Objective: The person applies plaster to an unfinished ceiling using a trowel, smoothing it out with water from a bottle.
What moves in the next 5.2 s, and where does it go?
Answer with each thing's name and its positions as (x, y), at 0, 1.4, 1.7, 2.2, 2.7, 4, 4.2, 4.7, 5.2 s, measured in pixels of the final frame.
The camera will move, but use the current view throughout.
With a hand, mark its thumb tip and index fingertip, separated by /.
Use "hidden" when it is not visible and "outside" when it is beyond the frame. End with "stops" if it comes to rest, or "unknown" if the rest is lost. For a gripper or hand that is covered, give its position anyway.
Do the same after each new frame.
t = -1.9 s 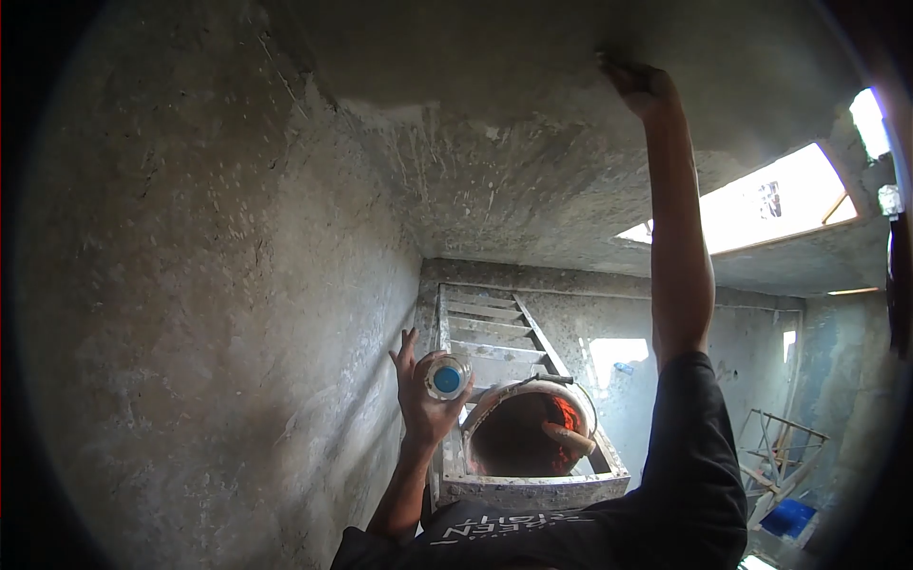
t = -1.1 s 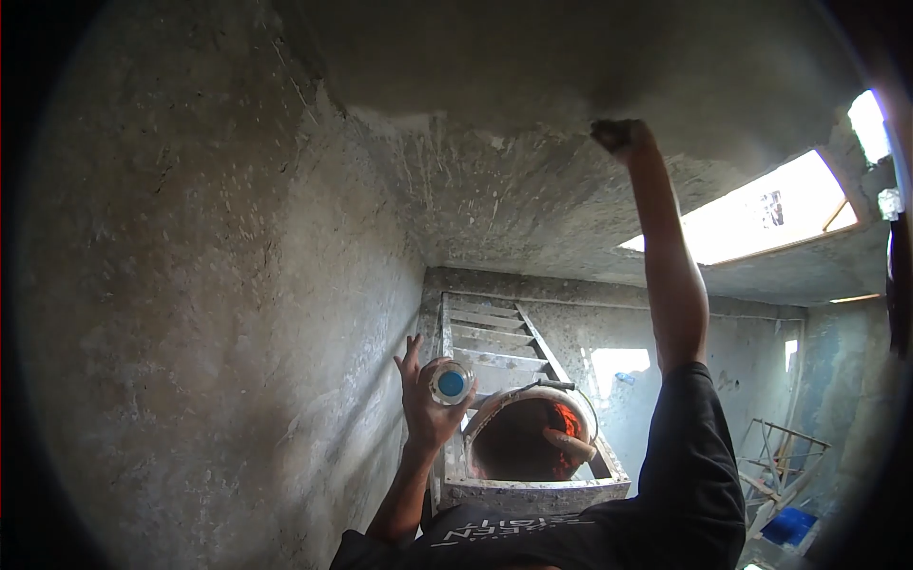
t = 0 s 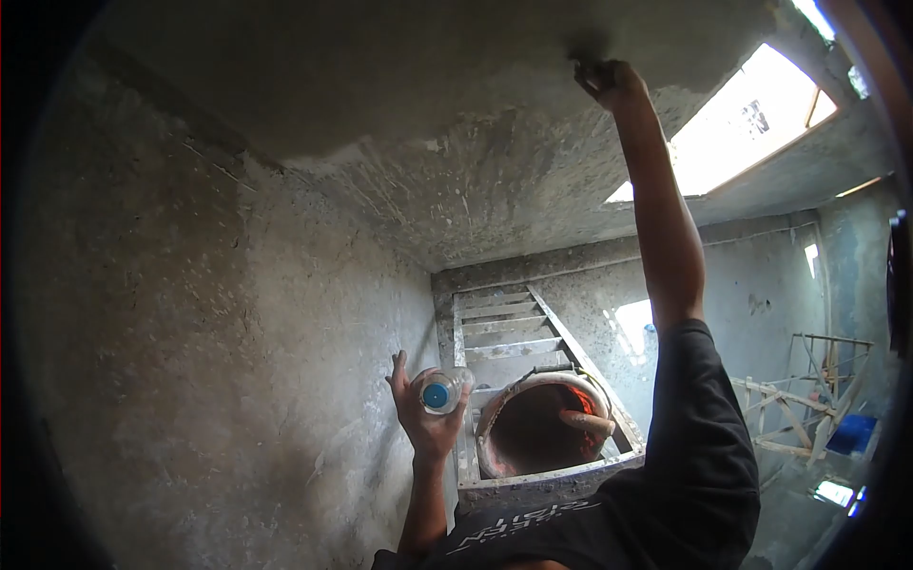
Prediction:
clear plastic water bottle with blue cap: (442, 390) (447, 391) (445, 390) (445, 391) (447, 392) (447, 392) (444, 391) (443, 396) (468, 427)
small plaster-covered smoothing pad: (591, 70) (590, 109) (583, 85) (595, 108) (605, 100) (597, 94) (596, 93) (613, 74) (699, 197)
left hand: (466, 389)/(438, 376) (470, 391)/(443, 375) (468, 388)/(442, 376) (467, 390)/(441, 379) (472, 392)/(447, 377) (471, 390)/(443, 379) (467, 391)/(440, 380) (471, 397)/(444, 384) (497, 425)/(463, 409)
right hand: (605, 63)/(585, 57) (601, 89)/(590, 91) (590, 68)/(578, 72) (602, 93)/(592, 97) (615, 83)/(599, 85) (606, 75)/(594, 79) (604, 73)/(593, 78) (623, 52)/(610, 55) (724, 210)/(702, 189)

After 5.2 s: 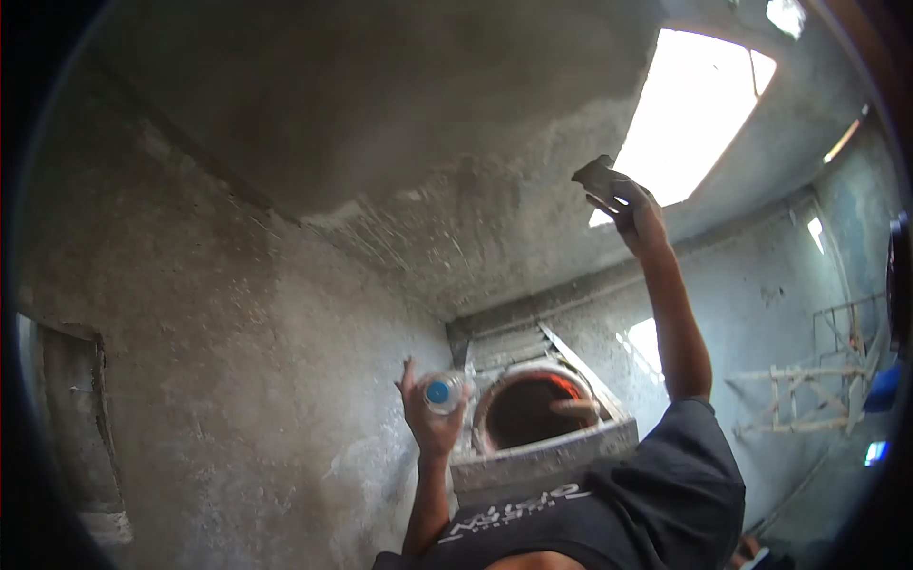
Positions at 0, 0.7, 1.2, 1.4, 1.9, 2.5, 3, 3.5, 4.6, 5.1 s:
clear plastic water bottle with blue cap: (444, 392) (475, 435) (452, 435) (454, 430) (455, 431) (454, 431) (455, 431) (456, 430) (466, 356) (459, 361)
small plaster-covered smoothing pad: (598, 178) (571, 359) (520, 404) (516, 406) hidden hidden hidden (520, 400) (538, 137) (537, 150)
left hand: (468, 391)/(438, 376) (497, 431)/(463, 418) (470, 434)/(440, 427) (469, 431)/(443, 424) (469, 433)/(438, 423) (466, 434)/(438, 423) (470, 434)/(439, 423) (471, 430)/(444, 423) (480, 361)/(453, 346) (473, 364)/(446, 352)
right hand: (620, 180)/(602, 172) (581, 354)/(574, 344) (513, 404)/(509, 403) (511, 407)/(508, 406) (531, 433)/(530, 428) (538, 429)/(545, 438) (536, 443)/(535, 437) (526, 399)/(520, 398) (541, 119)/(539, 122) (538, 140)/(538, 140)

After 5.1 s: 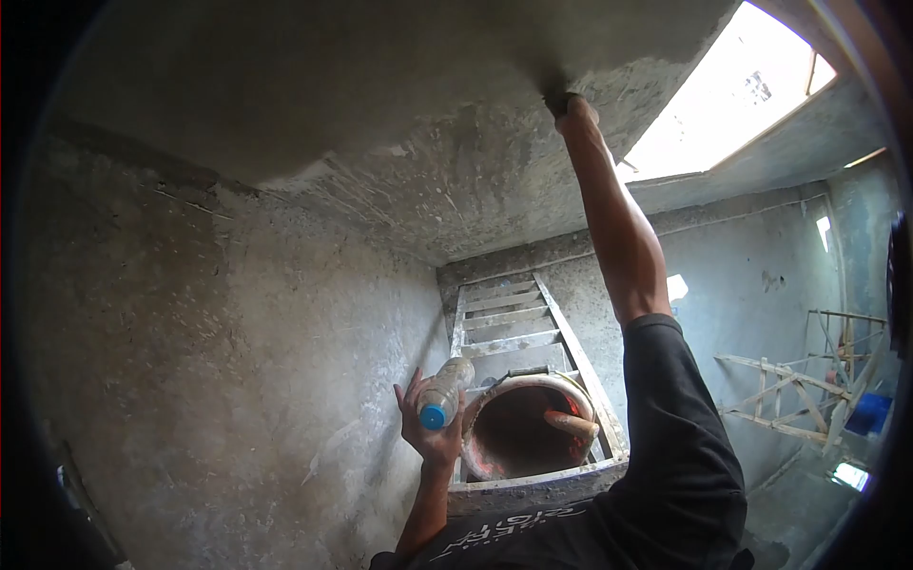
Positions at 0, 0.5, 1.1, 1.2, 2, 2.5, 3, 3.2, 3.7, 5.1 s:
small plaster-covered smoothing pad: (561, 104) (570, 102) (563, 100) (555, 74) (584, 67) (584, 66) (573, 93) (575, 69) (595, 82) (602, 64)
right hand: (564, 92)/(563, 91) (565, 108)/(570, 99) (573, 78)/(571, 80) (569, 59)/(565, 61) (592, 42)/(585, 45) (596, 46)/(588, 51) (566, 70)/(565, 76) (575, 36)/(571, 43) (596, 51)/(591, 58) (605, 37)/(595, 42)

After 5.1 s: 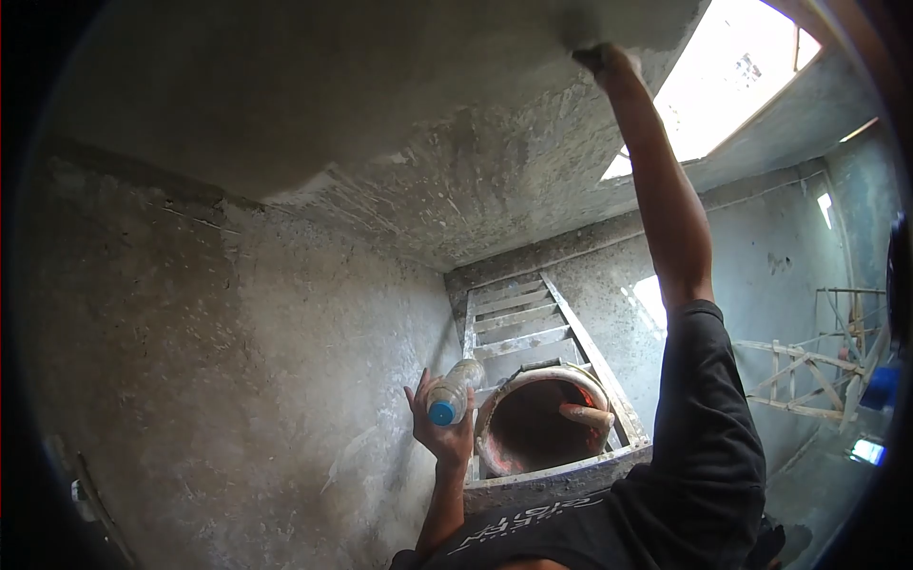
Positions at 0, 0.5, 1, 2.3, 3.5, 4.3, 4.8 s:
clear plastic water bottle with blue cap: (452, 390) (449, 393) (448, 387) (442, 383) (454, 406) (531, 468) (555, 487)
small plaster-covered smoothing pad: (589, 58) (594, 33) (551, 59) (557, 65) (562, 282) (628, 388) (619, 422)
left hand: (470, 391)/(439, 382) (467, 391)/(434, 382) (465, 388)/(433, 378) (457, 385)/(427, 375) (476, 404)/(436, 392) (561, 457)/(548, 427) (578, 481)/(579, 453)
right hand: (589, 31)/(580, 38) (598, 15)/(586, 19) (544, 70)/(551, 50) (547, 74)/(557, 58) (566, 273)/(557, 264) (630, 407)/(634, 405) (628, 433)/(631, 424)

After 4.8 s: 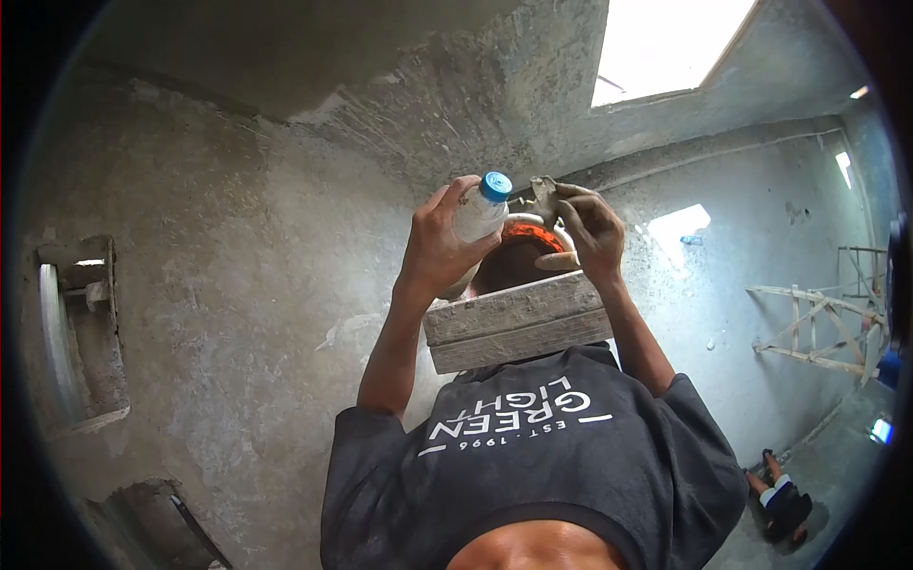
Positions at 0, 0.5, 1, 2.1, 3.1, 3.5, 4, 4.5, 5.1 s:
clear plastic water bottle with blue cap: (474, 228) (485, 235) (483, 233) (472, 167) (458, 144) (432, 164) (433, 186) (446, 198) (457, 176)
small plaster-covered smoothing pad: (545, 198) (563, 203) (544, 199) (568, 149) (674, 237) (688, 254) (697, 239) (704, 179) (588, 138)
left hand: (499, 230)/(484, 183) (507, 241)/(498, 193) (505, 240)/(500, 194) (523, 150)/(527, 141) (482, 133)/(466, 94) (447, 155)/(421, 121) (451, 178)/(416, 159) (461, 191)/(433, 179) (474, 175)/(443, 162)
right hand: (560, 214)/(559, 201) (563, 207)/(562, 191) (554, 205)/(555, 191) (560, 146)/(560, 139) (665, 227)/(670, 224) (692, 251)/(690, 247) (707, 242)/(707, 243) (707, 182)/(703, 173) (586, 132)/(585, 131)

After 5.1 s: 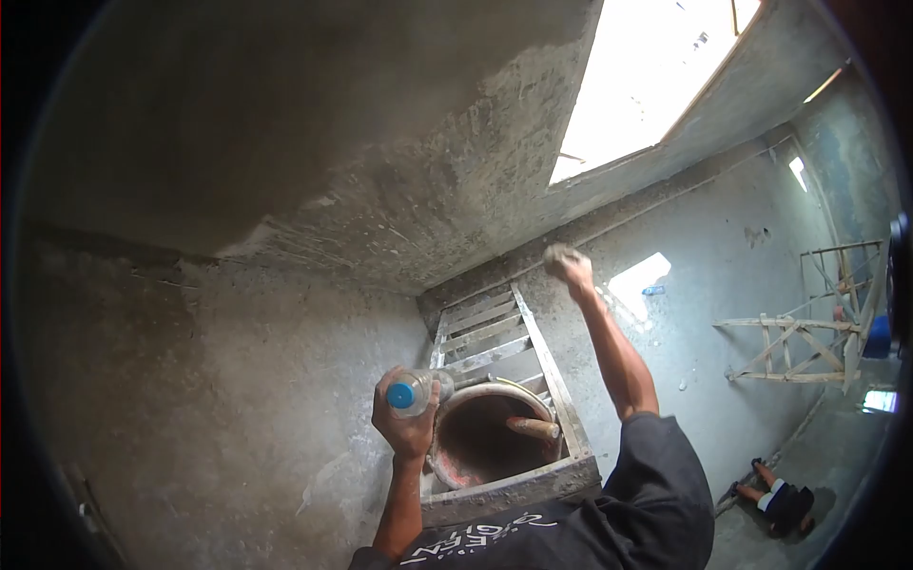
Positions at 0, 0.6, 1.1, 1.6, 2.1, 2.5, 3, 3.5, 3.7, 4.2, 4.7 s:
clear plastic water bottle with blue cap: (418, 392) (411, 382) (407, 380) (412, 368) (423, 371) (424, 373) (424, 371) (426, 370) (421, 373) stops
small plaster-covered smoothing pad: (558, 259) (524, 39) (537, 41) (538, 40) (526, 53) (551, 36) (526, 52) (480, 88) (514, 52) (493, 63) (479, 82)
left hand: (438, 388)/(399, 372) (429, 383)/(391, 364) (428, 381)/(391, 363) (434, 369)/(397, 352) (445, 370)/(407, 351) (446, 375)/(410, 355) (446, 371)/(409, 352) (447, 372)/(410, 352) (442, 375)/(404, 354) stops
right hand: (555, 254)/(554, 250) (519, 48)/(529, 29) (538, 39)/(550, 22) (539, 40)/(548, 26) (523, 57)/(526, 39) (549, 35)/(553, 22) (529, 55)/(531, 44) (485, 92)/(484, 79) (500, 69)/(502, 56) (488, 78)/(494, 62) (475, 94)/(477, 80)

